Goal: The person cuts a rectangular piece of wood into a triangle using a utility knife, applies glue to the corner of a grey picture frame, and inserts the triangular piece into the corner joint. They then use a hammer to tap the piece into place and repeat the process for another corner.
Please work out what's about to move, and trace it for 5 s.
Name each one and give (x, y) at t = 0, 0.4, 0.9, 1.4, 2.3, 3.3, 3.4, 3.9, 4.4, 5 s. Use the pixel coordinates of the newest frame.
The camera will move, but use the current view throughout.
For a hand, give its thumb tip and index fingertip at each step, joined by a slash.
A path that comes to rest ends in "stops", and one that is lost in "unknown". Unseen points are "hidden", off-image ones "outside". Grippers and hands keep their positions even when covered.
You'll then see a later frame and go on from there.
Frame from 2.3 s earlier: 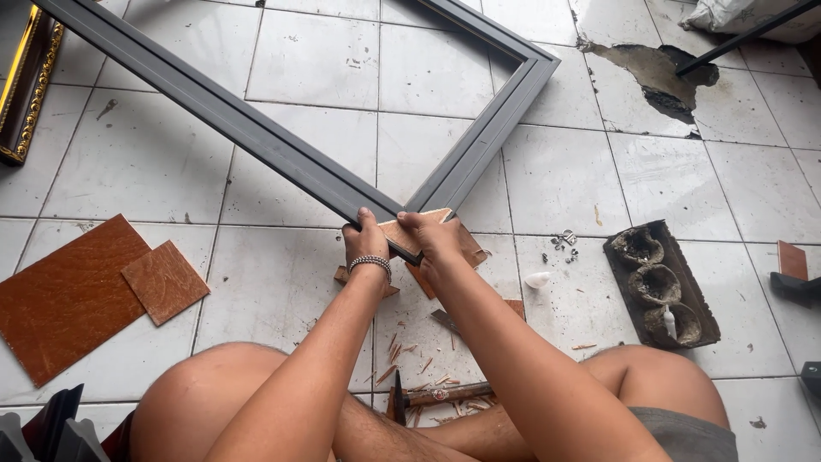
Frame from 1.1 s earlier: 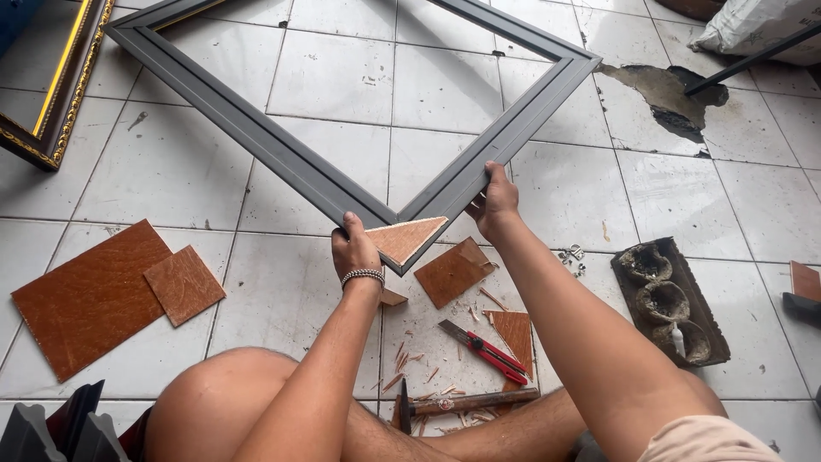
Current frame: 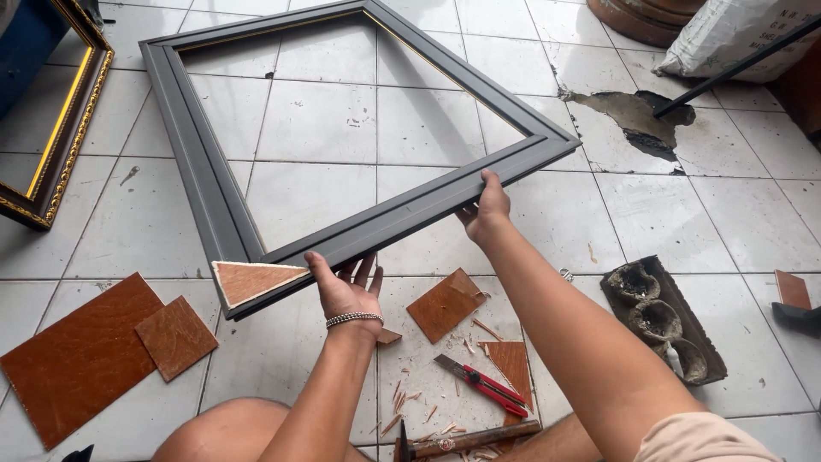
grey picture frame: (340, 128) (301, 136) (282, 151) (307, 144) (356, 146) (352, 146) (352, 150) (356, 153) (366, 149) (395, 173)
chipped brown plywood piece: (446, 305) (446, 305) (446, 305) (446, 305) (446, 305) (422, 319) (419, 322) (437, 318) (459, 322) (459, 322)
left hand: (301, 250)/(332, 251) (213, 251)/(236, 267) (186, 259)/(188, 280) (187, 248)/(206, 259) (309, 223)/(310, 243) (295, 226)/(307, 244) (295, 226)/(305, 246) (298, 237)/(298, 257) (313, 234)/(296, 248) (355, 426)/(350, 396)
right hand: (484, 168)/(485, 180) (538, 175)/(567, 187) (453, 152)/(473, 170) (471, 174)/(483, 194) (476, 224)/(473, 237) (418, 342)/(416, 334) (416, 345)/(425, 309) (448, 338)/(455, 308) (466, 335)/(460, 314) (615, 372)/(611, 365)

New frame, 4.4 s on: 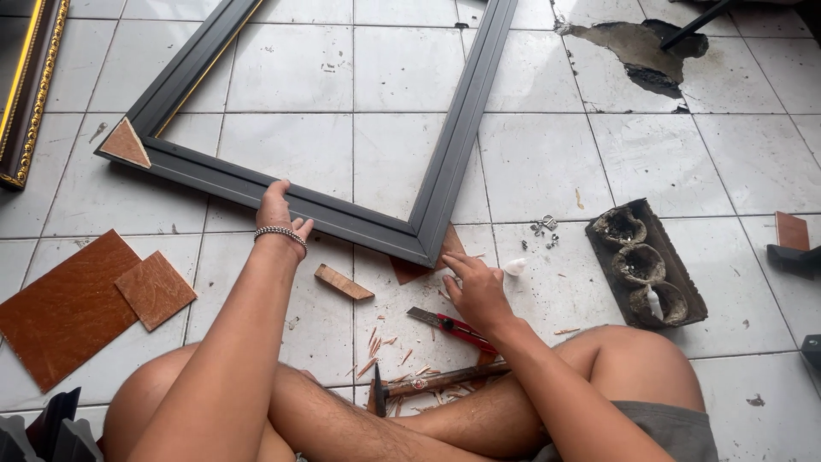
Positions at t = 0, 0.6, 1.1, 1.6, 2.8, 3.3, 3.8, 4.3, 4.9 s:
grey picture frame: (333, 90) (301, 124) stops
left hand: (286, 182)/(276, 199) (333, 359)/(330, 335) (412, 337)/(409, 305) (428, 332)/(419, 285) (412, 277)/(380, 245) (355, 234)/(319, 234) (414, 301)/(404, 280) (422, 334)/(404, 304) (423, 329)/(406, 300)
right hand: (444, 276)/(440, 257) (593, 306)/(592, 301) (576, 280)/(573, 274) (557, 236)/(555, 226) (454, 248)/(455, 248) (436, 233)/(437, 234) (430, 243)/(435, 239) (408, 243)/(399, 233) (400, 250)/(395, 248)

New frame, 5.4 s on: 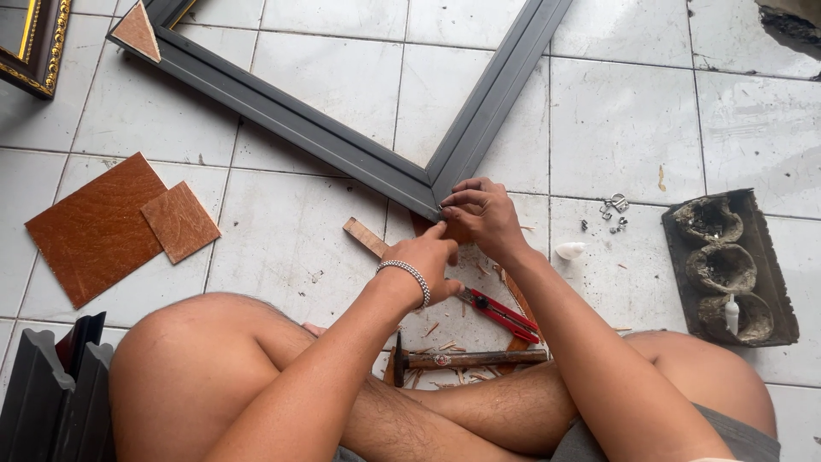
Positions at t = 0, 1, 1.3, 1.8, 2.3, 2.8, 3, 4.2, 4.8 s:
wooden-handled hammer: (462, 359) (462, 359) (462, 359) (462, 359) (462, 359) (462, 359) (448, 350) (480, 241) (485, 228)
left hand: (454, 286)/(448, 264) (444, 222)/(453, 210) (426, 227)/(429, 226) (424, 274)/(438, 261) (425, 279)/(434, 252) (431, 275)/(438, 275) (427, 300)/(431, 298) (429, 282)/(438, 268) (422, 287)/(438, 274)
right hand: (446, 208)/(443, 200) (454, 212)/(458, 202) (457, 199)/(455, 189) (455, 208)/(447, 176) (452, 212)/(446, 171) (462, 316)/(464, 309) (460, 382)/(460, 358) (488, 269)/(473, 226) (485, 253)/(476, 209)

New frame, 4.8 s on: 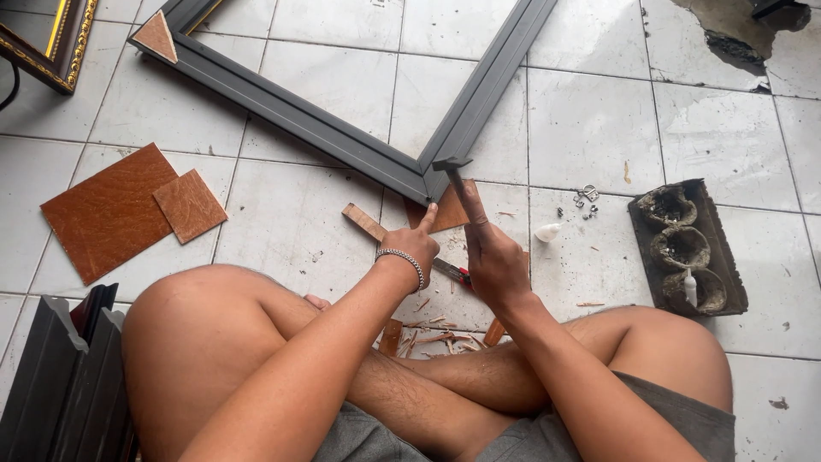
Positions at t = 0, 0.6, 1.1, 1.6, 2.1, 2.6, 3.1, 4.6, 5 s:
wooden-handled hammer: (468, 212) (459, 225) (459, 226) (458, 233) (460, 228) (499, 195) stops
left hand: (412, 267)/(426, 257) (412, 269)/(425, 258) (411, 271)/(425, 259) (412, 270)/(424, 257) (413, 267)/(426, 260) (433, 211)/(432, 207) (425, 202)/(438, 190) (413, 236)/(396, 193) (412, 235)/(396, 194)
right hand: (468, 230)/(459, 191) (464, 236)/(455, 199) (463, 239)/(456, 200) (459, 245)/(447, 207) (457, 241)/(453, 202) (459, 212)/(458, 204) (441, 191)/(442, 188) (430, 201)/(427, 194) (430, 201)/(427, 193)

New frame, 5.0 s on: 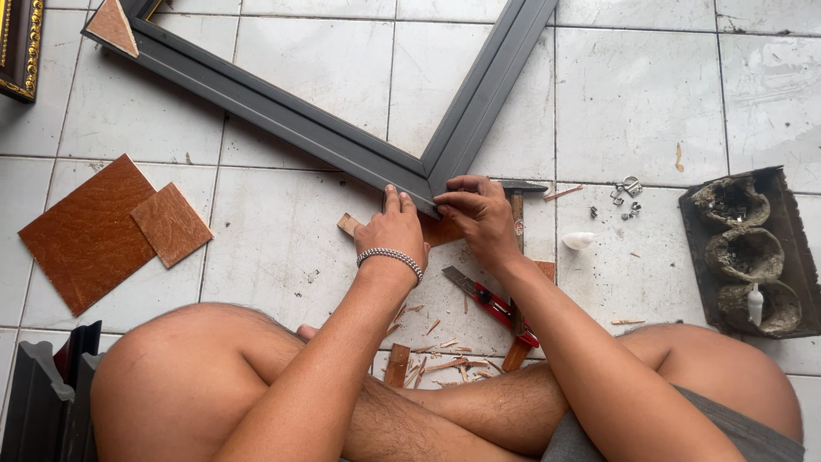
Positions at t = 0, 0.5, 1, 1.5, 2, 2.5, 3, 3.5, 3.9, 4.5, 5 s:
wooden-handled hammer: (517, 231) (517, 231) (517, 280) (499, 283) (476, 285) (490, 275) (471, 270) (481, 265) (479, 260) (521, 260) (521, 258)
small angled wooden block: (350, 226) (350, 226) (350, 226) (350, 226) (350, 226) (350, 226) (350, 226) (350, 226) (350, 226) (345, 236) (412, 250)
left hand: (420, 248)/(400, 200) (420, 247)/(400, 199) (418, 256)/(398, 207) (439, 273)/(441, 218) (438, 277)/(440, 220) (441, 280)/(437, 223) (439, 279)/(437, 226) (443, 277)/(442, 223) (440, 280)/(438, 227) (393, 249)/(401, 222) (401, 259)/(408, 246)
right hand: (439, 208)/(434, 200) (439, 206)/(433, 199) (497, 277)/(522, 224) (504, 280)/(511, 233) (490, 284)/(476, 240) (496, 284)/(495, 233) (480, 288)/(472, 241) (486, 286)/(482, 235) (485, 286)/(474, 238) (522, 273)/(526, 247) (415, 285)/(415, 234)

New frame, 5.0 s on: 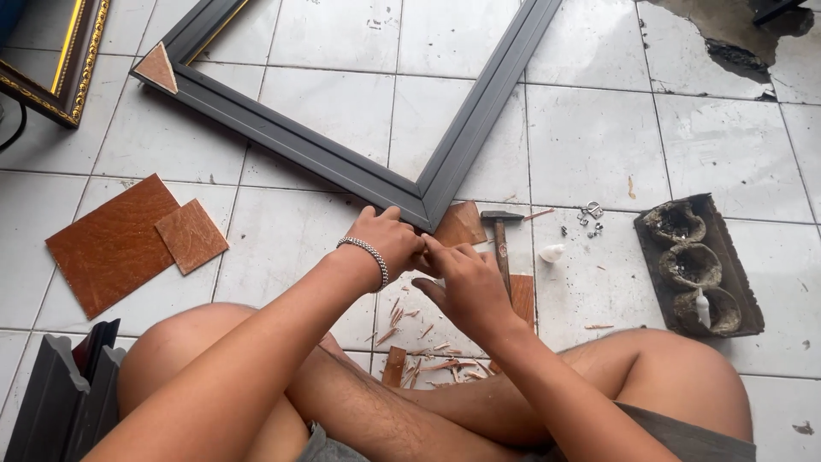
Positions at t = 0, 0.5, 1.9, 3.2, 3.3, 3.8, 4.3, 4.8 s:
grey picture frame: (357, 64) (361, 39) (373, 51) (368, 37) stops
small angled wooden block: (419, 253) (435, 122) (419, 164) stops
left hand: (407, 263)/(413, 253) (389, 218)/(403, 170) (409, 237)/(421, 174) (416, 258)/(422, 225) (417, 258)/(419, 228) (429, 249)/(434, 215) (431, 264)/(435, 219) (429, 265)/(434, 218)
right hand: (422, 283)/(424, 237) (441, 132)/(451, 81) (482, 147)/(474, 129) (630, 222)/(632, 221) (631, 222)/(633, 218) (629, 214)/(629, 216) (454, 183)/(449, 171) (431, 180)/(415, 173)

